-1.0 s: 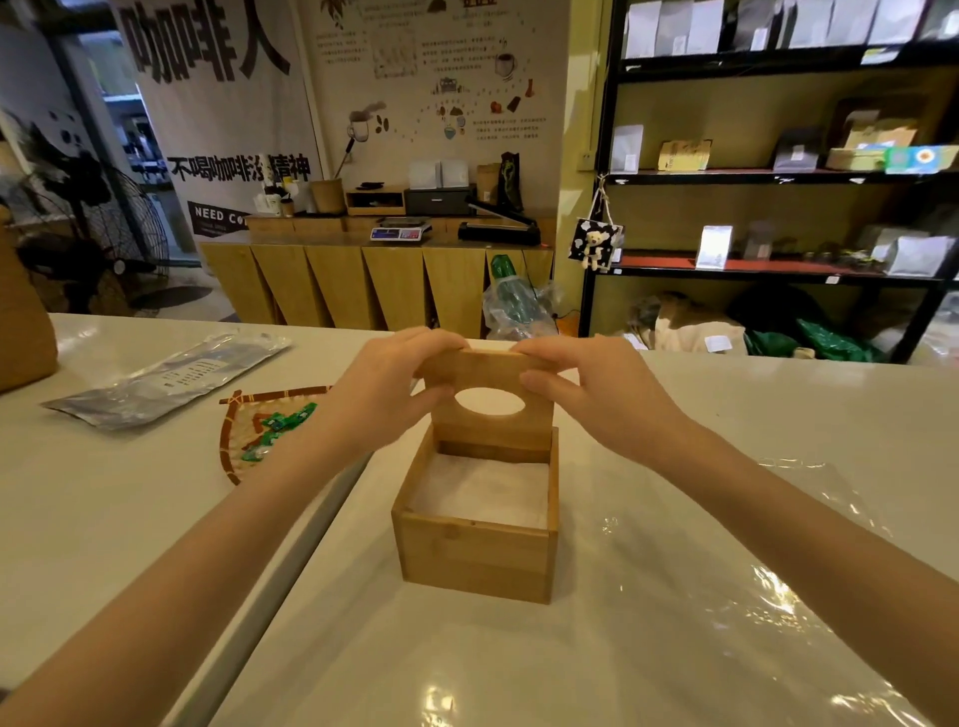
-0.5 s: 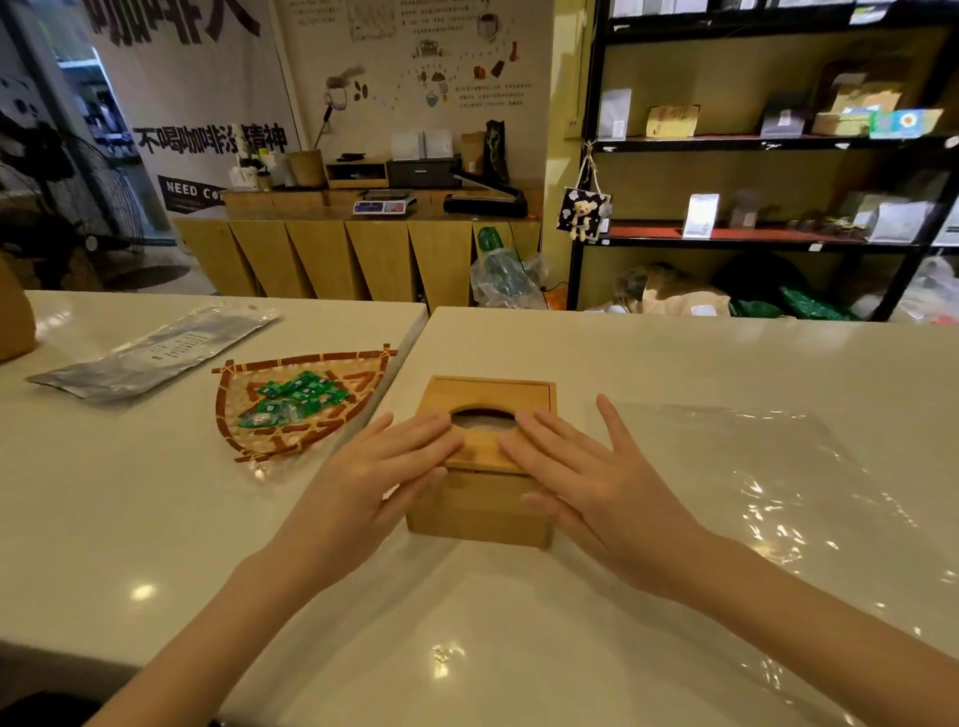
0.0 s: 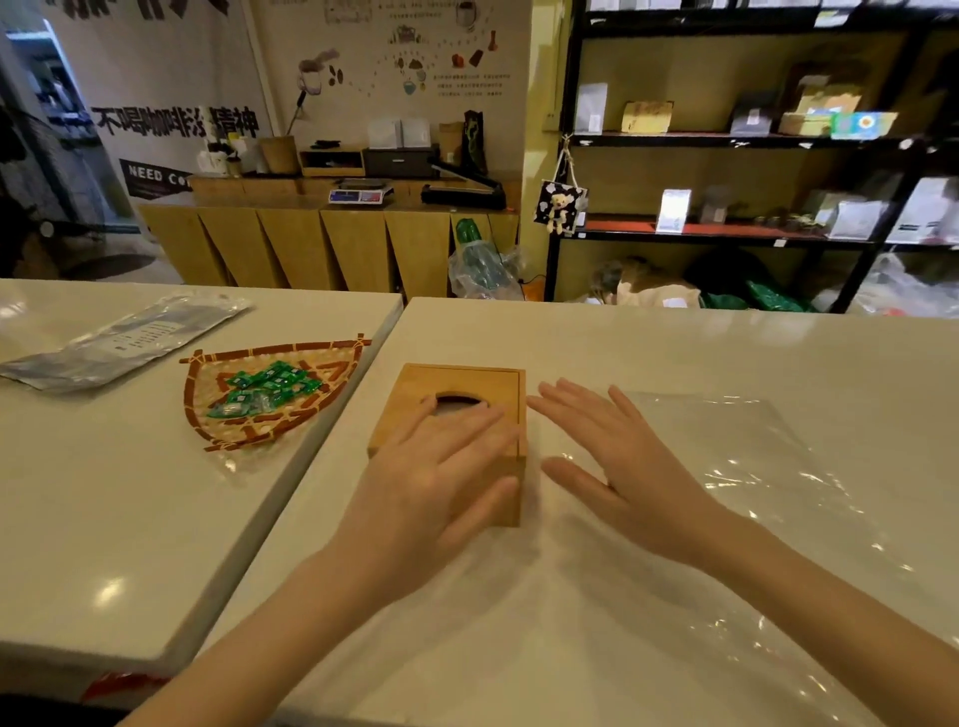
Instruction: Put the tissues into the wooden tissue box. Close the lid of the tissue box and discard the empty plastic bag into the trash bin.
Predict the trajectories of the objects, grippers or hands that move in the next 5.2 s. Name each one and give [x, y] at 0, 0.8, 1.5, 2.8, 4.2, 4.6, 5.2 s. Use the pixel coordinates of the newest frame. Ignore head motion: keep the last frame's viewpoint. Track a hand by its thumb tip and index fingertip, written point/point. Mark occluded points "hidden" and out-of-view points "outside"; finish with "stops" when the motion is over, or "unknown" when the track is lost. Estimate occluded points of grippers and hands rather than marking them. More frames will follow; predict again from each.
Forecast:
clear empty plastic bag: [757, 532] [716, 548] [766, 597] [797, 496] [805, 668] outside hidden
left hand: [515, 472]/[519, 425] [634, 541]/[609, 472] [665, 500]/[630, 446] [726, 380]/[730, 395] [653, 443]/[675, 439] [717, 669]/[697, 550] unknown
right hand: [545, 457]/[521, 391] [833, 545]/[853, 521] outside [885, 415]/[866, 390] [953, 565]/[902, 517] outside outside

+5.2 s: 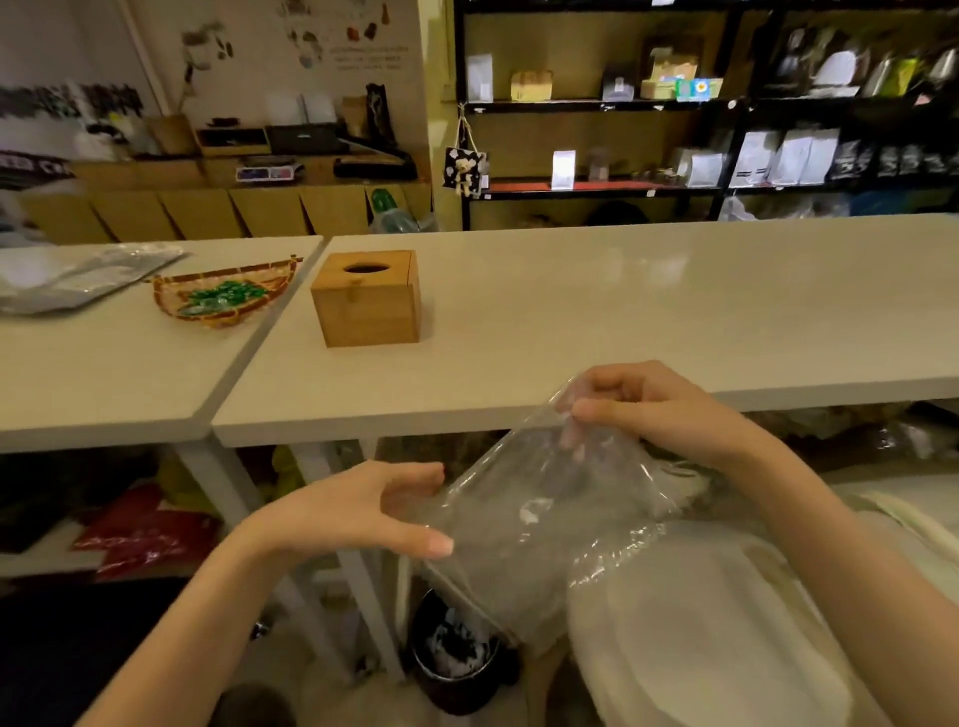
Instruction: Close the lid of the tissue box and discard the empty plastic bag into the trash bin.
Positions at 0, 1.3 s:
clear empty plastic bag: [539, 517] [455, 650]
left hand: [452, 550]/[467, 468] [441, 674]/[436, 659]
right hand: [571, 406]/[558, 420] [472, 673]/[483, 650]

